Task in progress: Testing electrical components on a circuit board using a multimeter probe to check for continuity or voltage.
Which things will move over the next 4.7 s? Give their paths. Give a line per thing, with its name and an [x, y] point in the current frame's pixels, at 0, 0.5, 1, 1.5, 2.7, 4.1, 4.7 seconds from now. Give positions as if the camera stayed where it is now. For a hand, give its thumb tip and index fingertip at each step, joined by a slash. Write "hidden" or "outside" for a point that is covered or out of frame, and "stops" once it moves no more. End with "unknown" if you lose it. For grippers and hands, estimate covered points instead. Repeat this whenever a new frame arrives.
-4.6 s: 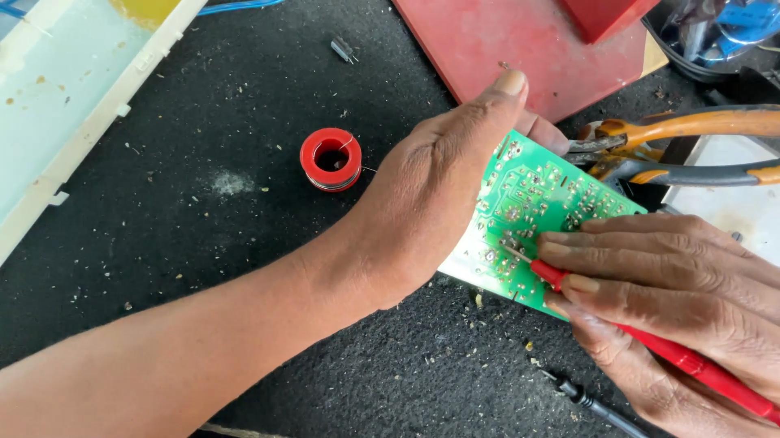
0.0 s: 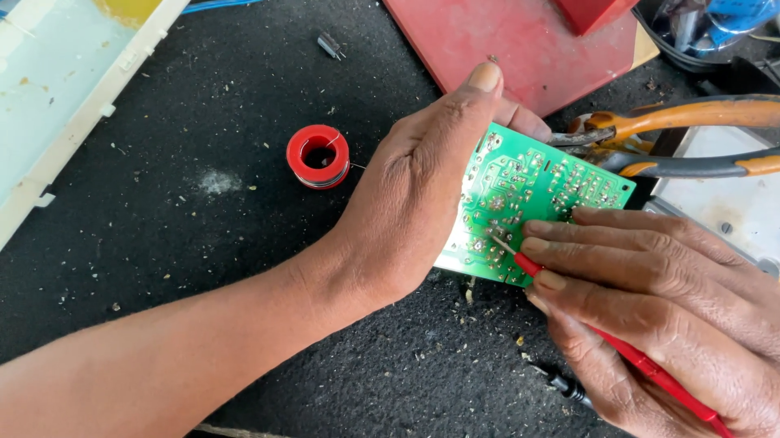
green circuit board: [524, 204] [526, 208] [522, 206] [530, 212] [510, 196] [481, 236] [478, 232]
red multimeter probe: [615, 341] [616, 343] [612, 339] [674, 301] [591, 344] [647, 328] [673, 310]
left hand: [485, 75]/[537, 154] [491, 78]/[539, 157] [484, 75]/[537, 152] [499, 75]/[552, 162] [488, 109]/[534, 128] [571, 152]/[568, 192] [540, 160]/[550, 160]
right hand: [536, 311]/[526, 286] [540, 308]/[528, 282] [537, 307]/[523, 277] [602, 272]/[615, 243] [528, 311]/[510, 278] [573, 315]/[555, 257] [580, 284]/[569, 261]

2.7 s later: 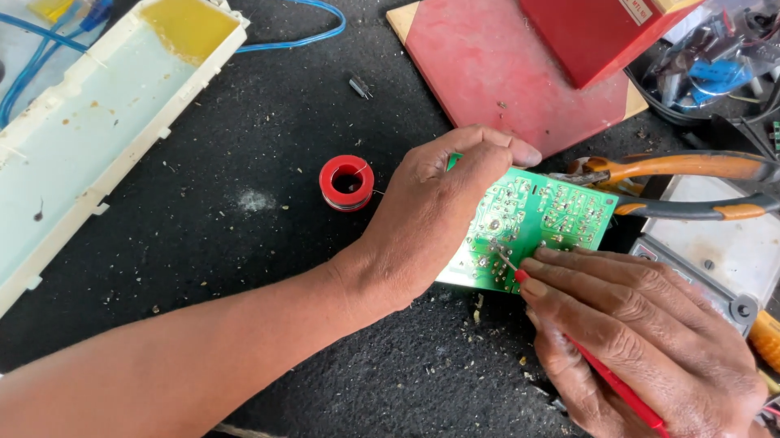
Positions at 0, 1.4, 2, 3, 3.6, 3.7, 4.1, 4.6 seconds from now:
green circuit board: [518, 225] [493, 258] stops
red multimeter probe: [587, 355] [634, 340] [657, 328] [637, 324] [641, 327] [632, 326] [633, 323] [641, 320]
left hand: [502, 151]/[539, 168] [571, 191]/[568, 224] [545, 195]/[552, 195] [555, 202]/[570, 182] [554, 203]/[572, 182] stops
right hand: [533, 325]/[517, 296] [572, 328]/[558, 278] [578, 303]/[569, 283] [559, 307]/[541, 290] [560, 306]/[543, 292] [556, 313]/[540, 290] [553, 312]/[538, 287] [560, 302]/[541, 290]

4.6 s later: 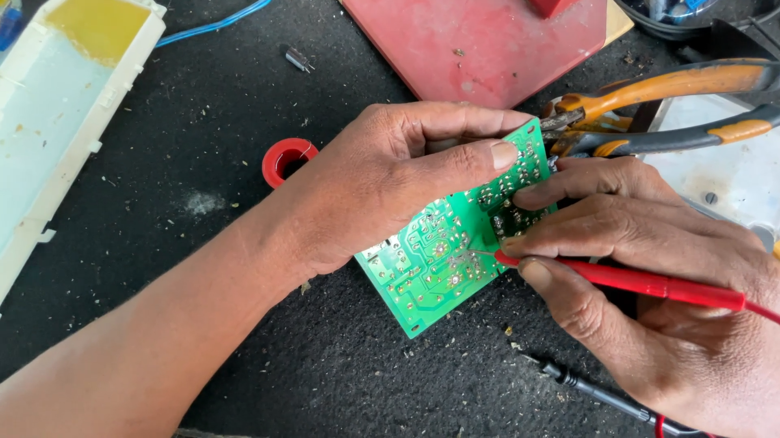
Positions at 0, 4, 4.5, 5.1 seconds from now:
red multimeter probe: [615, 279] hidden hidden [638, 294]
left hand: [509, 159]/[539, 129] [490, 146]/[527, 122] [493, 149]/[529, 125] [507, 169]/[555, 139]

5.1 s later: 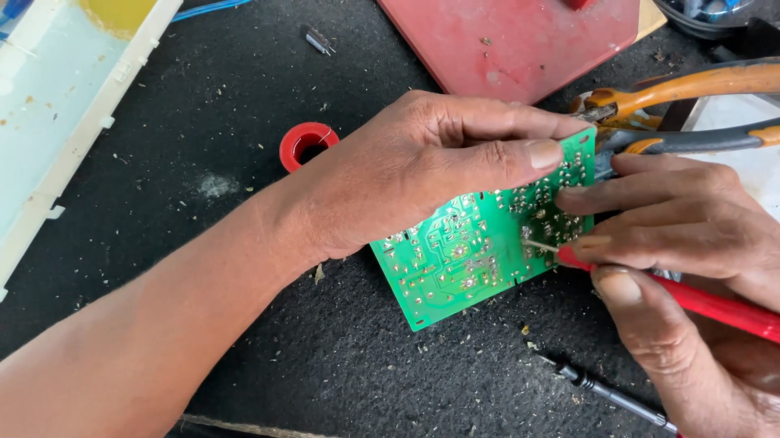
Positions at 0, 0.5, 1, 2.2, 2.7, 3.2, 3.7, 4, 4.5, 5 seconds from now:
green circuit board: [481, 225] [481, 224] [480, 224] [479, 223] [481, 223] [481, 226] [510, 180] [514, 153] [489, 161] [480, 168]
red multimeter probe: [682, 294] [659, 306] [655, 299] hidden hidden [650, 314] [706, 263] [725, 241] [711, 241] [677, 250]
left hand: [551, 158]/[596, 130] [547, 160]/[587, 127] [549, 165]/[587, 128] [549, 158]/[585, 132] [552, 160]/[589, 134] [552, 160]/[588, 136] [543, 106]/[570, 60] [527, 83]/[550, 23] [521, 41]/[559, 20] [489, 30]/[490, 42]
right hand: [615, 277]/[588, 254] [574, 277]/[554, 254] [543, 286]/[527, 262] unknown

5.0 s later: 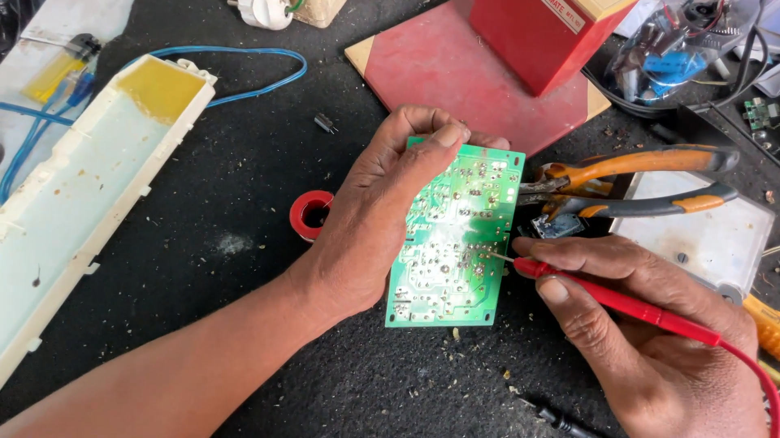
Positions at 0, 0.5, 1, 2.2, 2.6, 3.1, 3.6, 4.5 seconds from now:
green circuit board: [453, 234] [443, 253] [444, 255] [447, 255] [447, 256] [445, 256] [446, 257] [458, 279]
red multimeter probe: [613, 299] [594, 299] [582, 302] [585, 305] [589, 300] [591, 299] [589, 304] [616, 308]
left hand: [453, 137]/[457, 139] [461, 151]/[509, 156] [450, 148]/[503, 154] [453, 147]/[503, 157] [451, 148]/[501, 157] [449, 147]/[500, 156] [448, 147]/[501, 157] [469, 159]/[526, 180]
right hand: [544, 284]/[534, 251] [527, 290]/[533, 271] [516, 301]/[523, 276] [519, 298]/[523, 278] [523, 294]/[529, 275] [528, 291]/[531, 274] [525, 294]/[529, 278] [550, 291]/[555, 263]

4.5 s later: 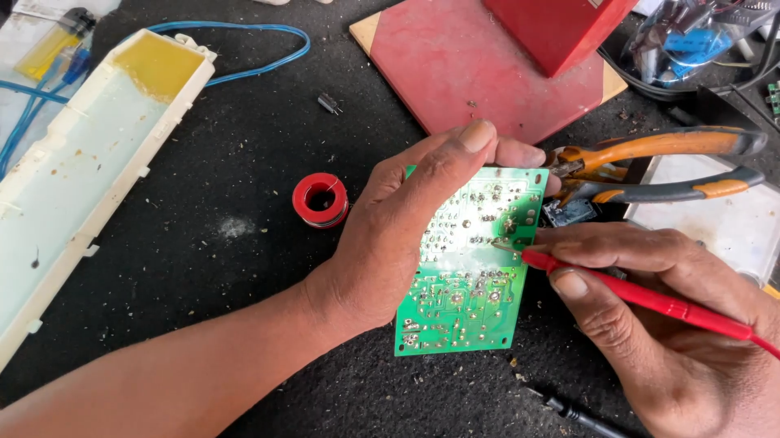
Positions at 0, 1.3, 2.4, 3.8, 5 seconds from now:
red multimeter probe: [631, 293] [640, 298] [654, 307] [632, 317] [621, 313]
left hand: [483, 133]/[540, 158] [492, 141]/[555, 147] [484, 139]/[563, 150] [472, 132]/[562, 151] [453, 116]/[546, 147]
right hand: [562, 276]/[568, 247] [564, 286]/[576, 257] [577, 289]/[583, 272] [564, 303]/[567, 278] [548, 301]/[535, 270]

